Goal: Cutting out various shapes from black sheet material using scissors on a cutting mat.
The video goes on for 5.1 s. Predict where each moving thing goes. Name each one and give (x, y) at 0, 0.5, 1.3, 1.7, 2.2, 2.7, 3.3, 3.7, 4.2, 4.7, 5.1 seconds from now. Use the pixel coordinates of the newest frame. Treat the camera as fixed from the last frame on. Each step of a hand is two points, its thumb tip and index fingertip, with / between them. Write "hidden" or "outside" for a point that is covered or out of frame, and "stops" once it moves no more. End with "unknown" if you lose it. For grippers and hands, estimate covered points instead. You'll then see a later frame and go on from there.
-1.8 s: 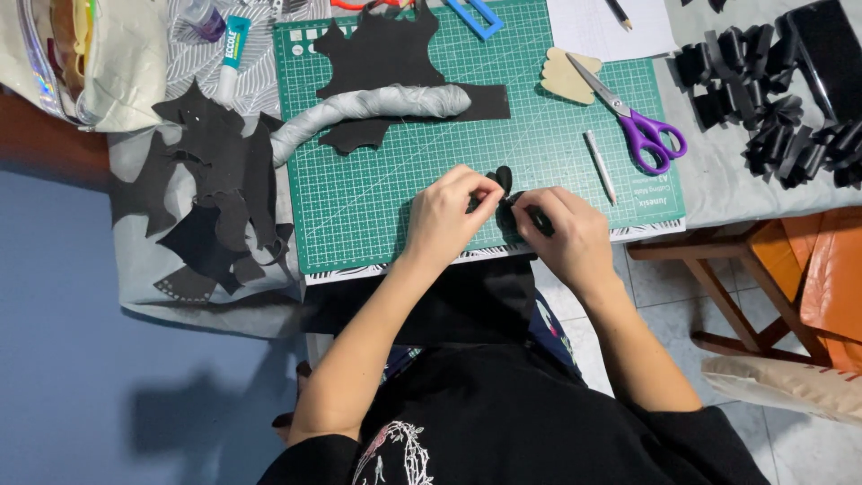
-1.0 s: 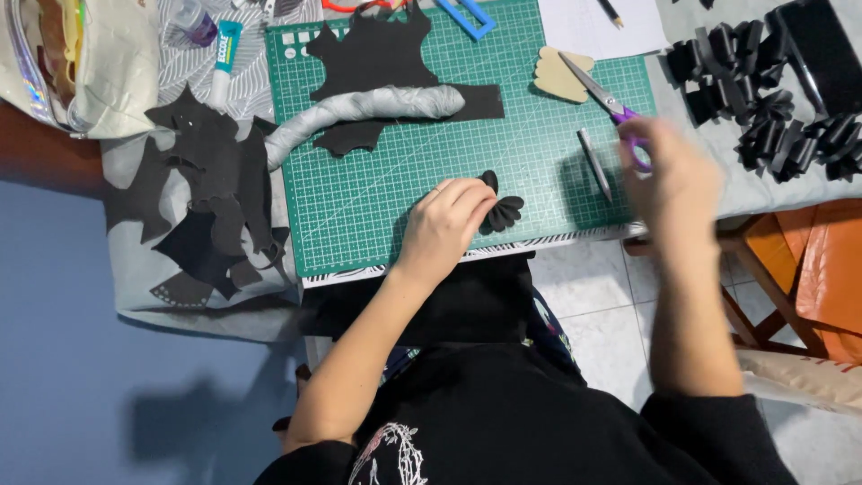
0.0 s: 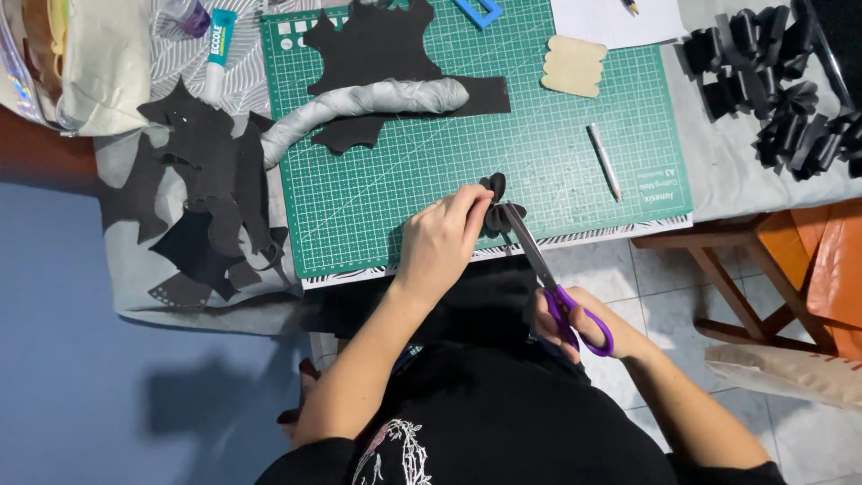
purple-handled scissors: (550, 286) (546, 284) (641, 194) (660, 152) stops
black petal bow: (498, 206) (498, 206) (496, 202) (496, 202) (496, 202) (496, 202) (496, 213) (504, 211) (504, 218) (502, 233) (498, 233)
left hand: (486, 201)/(484, 197) (487, 201)/(485, 200) (481, 204)/(481, 195) (492, 216)/(492, 209) (476, 149)/(474, 141) (467, 131)/(461, 113) (482, 209)/(497, 179) (491, 205)/(497, 189) (505, 221)/(503, 203) (503, 230)/(502, 227) (497, 234)/(498, 227)
right hand: (578, 308)/(553, 334) (574, 301)/(550, 333) (622, 233)/(631, 186) (552, 224)/(571, 172) (594, 225)/(596, 213) (680, 299)/(676, 264) (503, 234)/(505, 208) (526, 202)/(533, 176) (517, 218)/(527, 196) (520, 232)/(530, 212) (516, 230)/(527, 212)

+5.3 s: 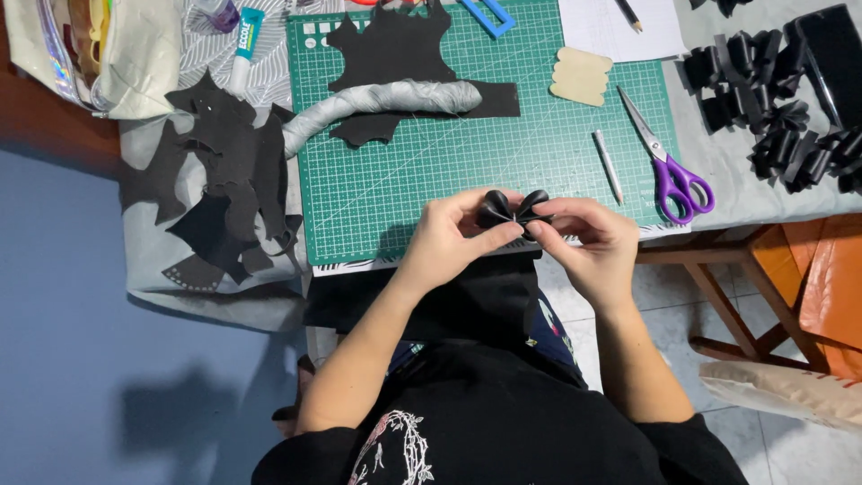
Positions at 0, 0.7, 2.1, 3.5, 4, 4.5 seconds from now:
black petal bow: (515, 216) (514, 213) outside hidden hidden hidden
gray thread skein: (380, 97) (380, 97) (380, 97) (380, 97) (365, 82) (335, 4)
left hand: (517, 231)/(514, 198) (501, 200)/(515, 208) (386, 322)/(384, 302) (396, 313)/(403, 315) (342, 298)/(336, 292) (274, 250)/(230, 245)
right hand: (529, 223)/(542, 207) (546, 188)/(539, 179) outside (499, 152)/(494, 135) (407, 73)/(390, 50) (352, 77)/(322, 45)

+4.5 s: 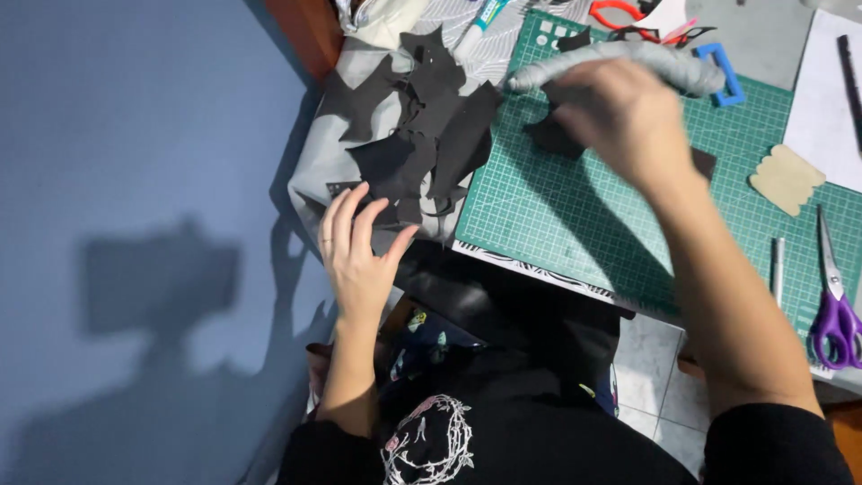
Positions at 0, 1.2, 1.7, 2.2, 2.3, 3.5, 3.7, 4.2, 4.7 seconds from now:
gray thread skein: (620, 54) (623, 79) stops
black scrap with one straight edge: hidden hidden hidden hidden hidden (402, 60) (412, 39) (466, 109) (595, 254)
bunch of jagged black scraps: (424, 124) (418, 130) (495, 112) (403, 121) (405, 117) (417, 133) stops
left hand: (413, 225)/(385, 203) (371, 102)/(373, 94) (469, 128)/(433, 82) (383, 180)/(353, 159) (394, 184)/(363, 169) (348, 30)/(354, 54) (352, 19)/(356, 9) (400, 85)/(381, 66) (563, 233)/(560, 220)
right hand: (572, 115)/(571, 78) (487, 179)/(481, 146) (562, 97)/(581, 62) outside outside (396, 110)/(412, 23) (434, 54)/(430, 35) (615, 89)/(543, 85) (670, 263)/(676, 249)

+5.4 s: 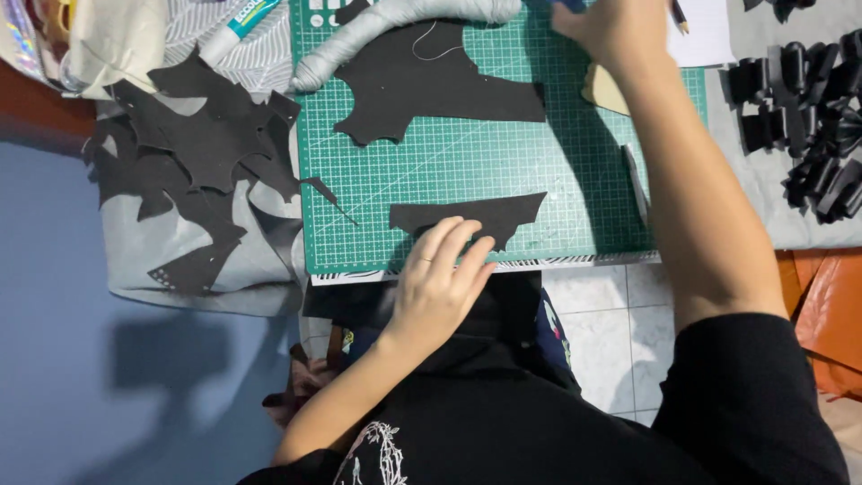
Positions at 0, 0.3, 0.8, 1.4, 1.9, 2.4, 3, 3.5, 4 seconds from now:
blue rectangular template: (559, 5) (574, 98) (630, 184) (623, 198) (575, 199) (546, 210) (536, 215) stops
black scrap with one straight edge: (471, 216) (472, 225) (476, 234) (490, 240) (477, 230) (475, 222) (482, 232) (482, 231) (485, 238)
left hand: (491, 261)/(486, 236) (497, 275)/(492, 248) (391, 267)/(378, 253) (447, 273)/(461, 245) (523, 292)/(520, 249) (521, 268)/(509, 243) (521, 239)/(506, 211) (523, 239)/(505, 209) (522, 238)/(504, 204)
right hand: (559, 8)/outside (591, 136)/(631, 83) (643, 232)/(690, 207) (632, 238)/(680, 213) (588, 229)/(618, 194) (556, 236)/(579, 202) (551, 248)/(569, 205) (550, 242)/(571, 205) (549, 237)/(574, 201)

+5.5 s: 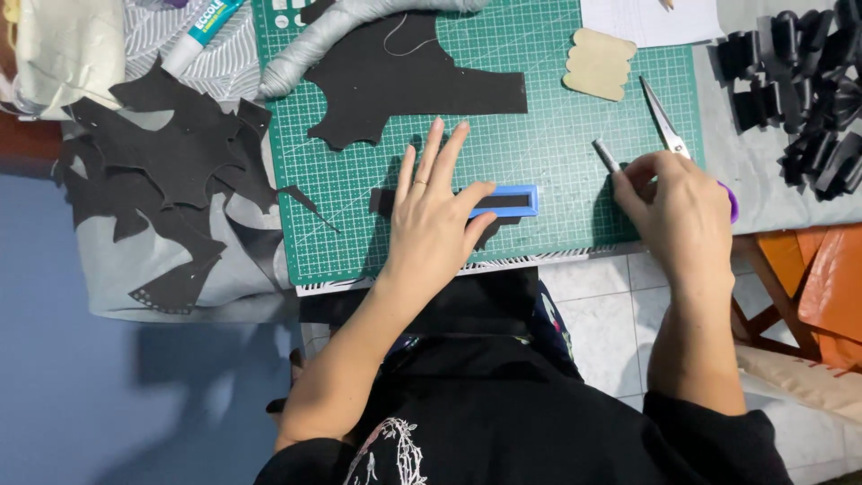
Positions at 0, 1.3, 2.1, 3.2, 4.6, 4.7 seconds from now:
silver marking pen: (613, 164) (560, 203) (540, 213) (562, 196) (544, 177) (584, 144)
right hand: (620, 179)/(636, 177) (526, 190)/(557, 193) (511, 202)/(530, 208) (533, 196)/(555, 192) (519, 184)/(533, 161) (558, 162)/(568, 126)

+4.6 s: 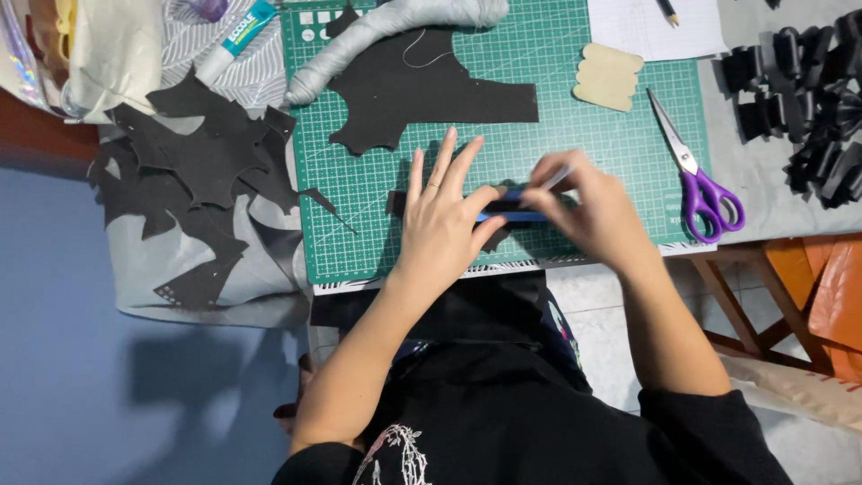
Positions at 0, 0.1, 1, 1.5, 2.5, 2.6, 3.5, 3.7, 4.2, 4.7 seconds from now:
purple-handled scissors: (691, 171) (691, 171) (691, 171) (717, 175) (691, 244) (645, 232) (531, 296) (520, 274) (526, 276) (529, 279)
blue rectangular template: (510, 206) (514, 208) (589, 163) (614, 140) (610, 146) stops
silver marking pen: (554, 179) (590, 149) (674, 169) stops
black scrap with one straight edge: (482, 225) (482, 225) (482, 225) (482, 225) (572, 176) (580, 163) (541, 183) (540, 192) (563, 212) (565, 217)
left hand: (504, 219)/(499, 194) (505, 217)/(501, 192) (563, 165)/(565, 132) (569, 148)/(578, 118) (541, 153)/(541, 134) (538, 150)/(531, 122) (523, 173)/(526, 176) (519, 188)/(524, 188) (529, 217)/(532, 215) (532, 223)/(534, 219)
right hand: (530, 193)/(543, 172) (567, 173)/(576, 140) (730, 213)/(745, 192) (724, 223)/(752, 180) (636, 261)/(654, 252) (603, 250)/(620, 245) (523, 356)/(507, 333) (507, 330)/(497, 311) (501, 331)/(501, 305) (503, 332)/(506, 307)

